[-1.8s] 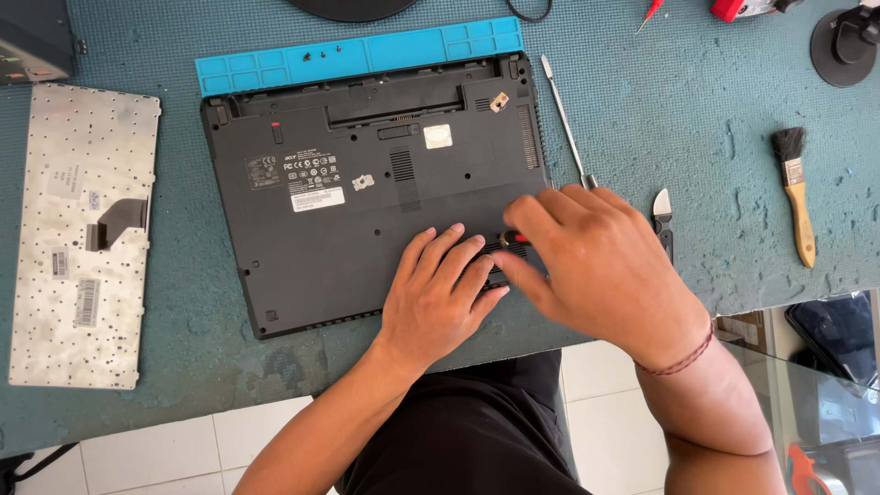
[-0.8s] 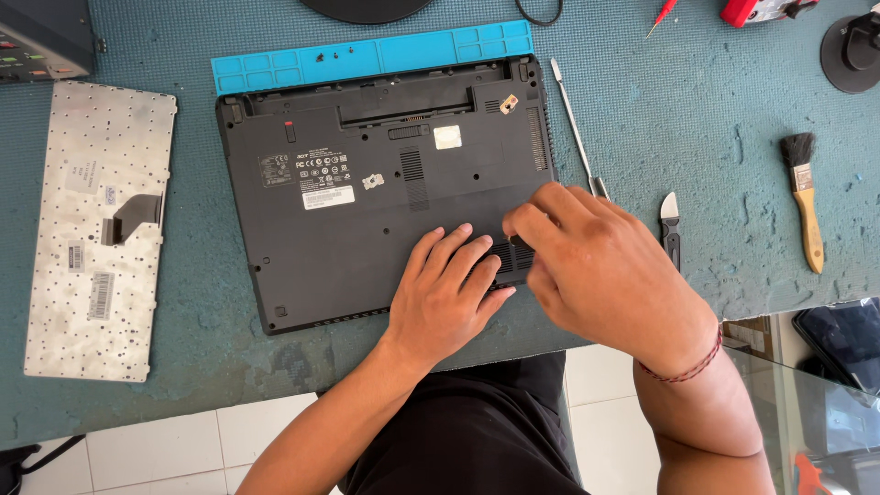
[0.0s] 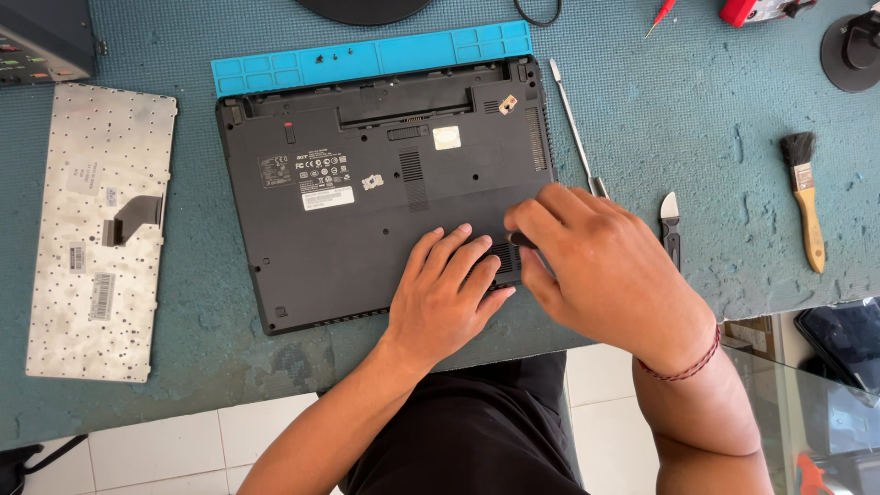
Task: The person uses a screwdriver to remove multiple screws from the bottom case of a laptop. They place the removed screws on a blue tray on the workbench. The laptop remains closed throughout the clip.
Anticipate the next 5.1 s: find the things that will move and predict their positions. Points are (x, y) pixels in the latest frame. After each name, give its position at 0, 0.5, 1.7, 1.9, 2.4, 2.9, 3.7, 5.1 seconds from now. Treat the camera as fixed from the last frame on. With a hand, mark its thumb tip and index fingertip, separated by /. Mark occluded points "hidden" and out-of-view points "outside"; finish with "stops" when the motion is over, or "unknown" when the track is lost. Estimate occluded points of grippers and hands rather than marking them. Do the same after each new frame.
black and red screwdriver with brass collar: (521, 239) (520, 240) (526, 242) (532, 236) (524, 240) (528, 233) (607, 239) (556, 248)
small black screw: hidden hidden hidden hidden hidden hidden (527, 242) (453, 240)
left hand: (512, 280)/(491, 262) (512, 280)/(491, 262) (512, 280)/(491, 262) (513, 280)/(492, 263) (513, 279)/(492, 260) (513, 278)/(491, 261) (515, 284)/(493, 259) (452, 244)/(451, 241)
right hand: (530, 244)/(519, 230) (540, 251)/(519, 233) (542, 248)/(527, 234) (535, 235)/(539, 227) (545, 249)/(521, 231) (513, 232)/(533, 221) (612, 221)/(622, 226) (583, 247)/(591, 243)

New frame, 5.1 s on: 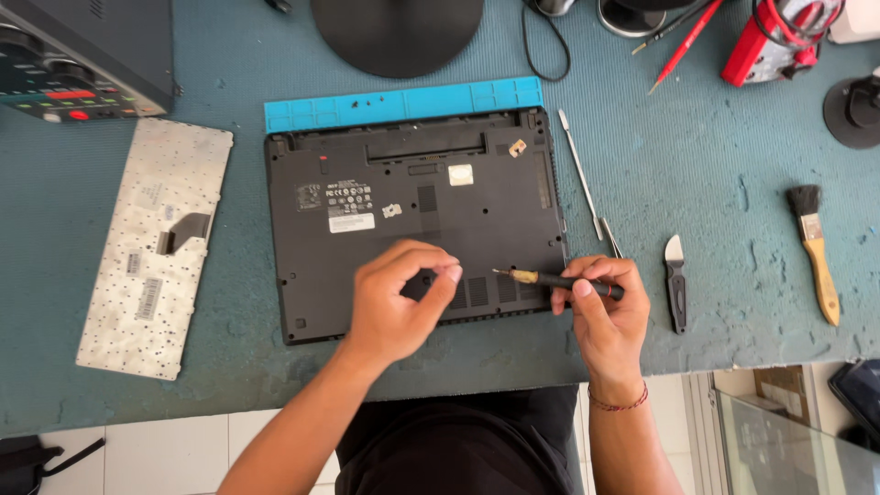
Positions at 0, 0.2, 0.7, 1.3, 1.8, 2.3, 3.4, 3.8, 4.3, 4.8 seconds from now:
black and red screwdriver with brass collar: (558, 281) (545, 277) (545, 277) (529, 280) (562, 266) (598, 269) (430, 247) (395, 257) (381, 258) (367, 258)
small black screw: (458, 265) hidden hidden hidden (394, 112) stops
left hand: (457, 269)/(457, 266) (399, 151)/(403, 164) (375, 114)/(386, 113) (418, 307)/(406, 277) (415, 324)/(384, 284) (421, 325)/(386, 293) (418, 345)/(372, 304) (315, 353)/(326, 343) (407, 337)/(380, 314) (413, 319)/(389, 296)
right hand: (584, 281)/(592, 278) (563, 275)/(570, 276) (560, 276)/(563, 278) (550, 269)/(557, 278) (597, 245)/(595, 258) (636, 254)/(620, 263) (426, 232)/(448, 243) (394, 242)/(409, 253) (376, 257)/(395, 256) (366, 257)/(381, 258)

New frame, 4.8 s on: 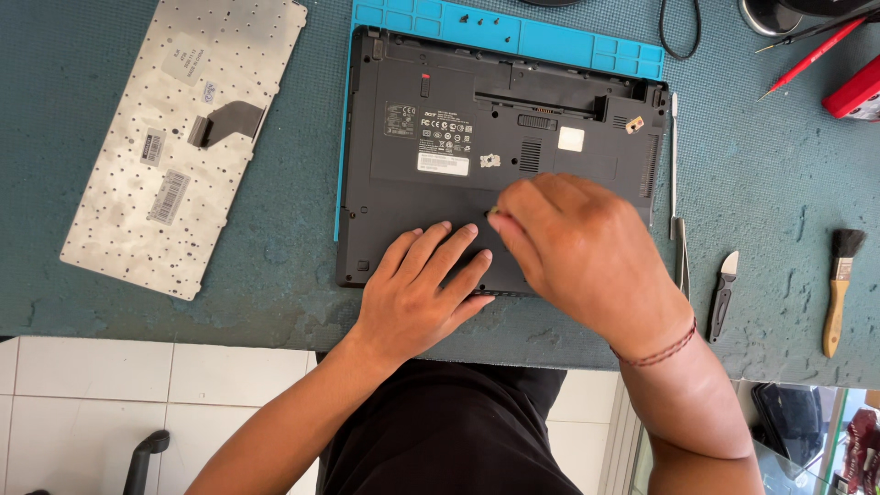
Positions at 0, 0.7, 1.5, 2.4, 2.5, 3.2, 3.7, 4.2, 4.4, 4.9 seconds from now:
right hand: (498, 213)/(514, 217) (501, 214)/(521, 209) (531, 228)/(502, 210) (492, 222)/(512, 204) (501, 202)/(530, 202) (493, 217)/(524, 206) (511, 206)/(529, 208) (537, 221)/(513, 207) (500, 208)/(531, 206) (538, 230)/(515, 216)

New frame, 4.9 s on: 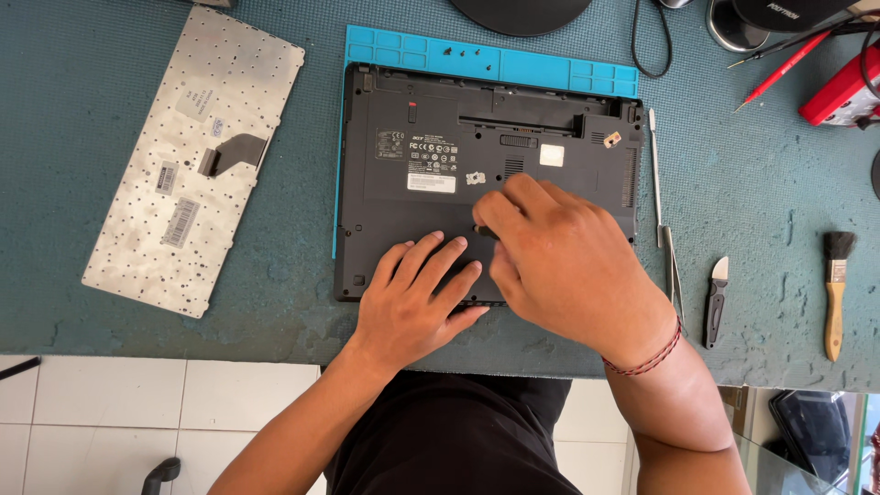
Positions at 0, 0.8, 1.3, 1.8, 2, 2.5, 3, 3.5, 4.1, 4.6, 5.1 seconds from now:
black and red screwdriver with brass collar: (485, 230) (493, 234) (586, 251) (574, 304) (575, 300) (588, 263) (576, 271) (567, 271) (449, 243) (343, 232) hidden
small black screw: hidden hidden (512, 246) (510, 303) (509, 300) (496, 217) (483, 138) (471, 64) stops
left hand: (488, 296)/(472, 266) (486, 298)/(473, 271) (494, 304)/(477, 267) (515, 311)/(514, 304) (517, 306)/(518, 304) (487, 64)/(482, 75) (466, 60)/(456, 45) (383, 179)/(375, 165) (305, 273)/(330, 223) (260, 302)/(330, 233) (260, 295)/(320, 225)
right hand: (517, 239)/(495, 227) (505, 234)/(506, 231) (619, 241)/(617, 243) (603, 294)/(602, 298) (603, 288)/(603, 292) (617, 260)/(618, 264) (601, 266)/(599, 270) (593, 264)/(597, 271) (449, 233)/(469, 234) (337, 216)/(355, 222) (366, 236)/(317, 243)

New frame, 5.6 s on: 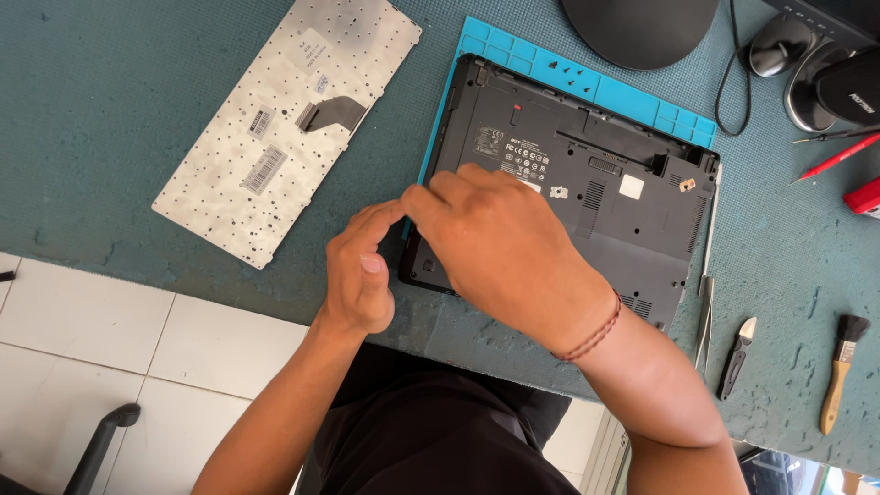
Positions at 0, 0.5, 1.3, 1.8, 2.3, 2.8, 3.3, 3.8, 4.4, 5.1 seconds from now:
black and red screwdriver with brass collar: hidden hidden (509, 193) (575, 286) (725, 271) (727, 304) (783, 319) (756, 302) hidden hidden
left hand: (368, 261)/(410, 204) (367, 258)/(416, 206) (368, 254)/(417, 204) (373, 251)/(417, 205) (408, 262)/(429, 209) (499, 272)/(483, 242) (657, 350)/(686, 304) (644, 344)/(694, 302) stops
right hand: (463, 223)/(431, 221) (428, 213)/(435, 212) (508, 188)/(517, 164) (582, 254)/(587, 254) (772, 254)/(747, 273) (750, 301)/(751, 312) (782, 300)/(809, 320) (740, 283)/(770, 311) (755, 313)/(742, 320) (769, 323)/(738, 318)

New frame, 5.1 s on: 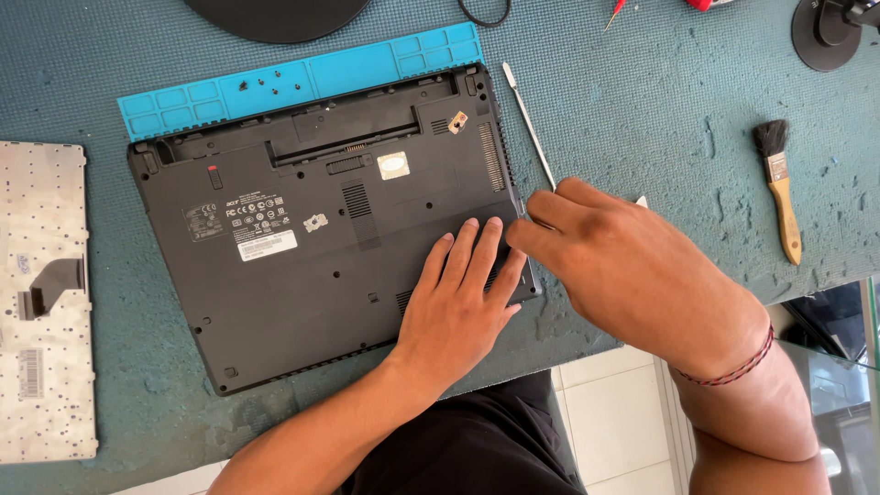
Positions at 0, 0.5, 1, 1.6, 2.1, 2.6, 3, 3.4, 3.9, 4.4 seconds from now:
black and red screwdriver with brass collar: hidden hidden hidden hidden hidden (530, 226) (534, 226) (538, 225) (548, 218) (547, 214)
right hand: (583, 243)/(545, 257) (580, 236)/(529, 236) (550, 232)/(529, 222) (535, 222)/(552, 226) (554, 228)/(531, 230) (544, 243)/(532, 221) (556, 235)/(548, 230) (537, 242)/(543, 215) (527, 219)/(560, 202) (537, 212)/(559, 210)

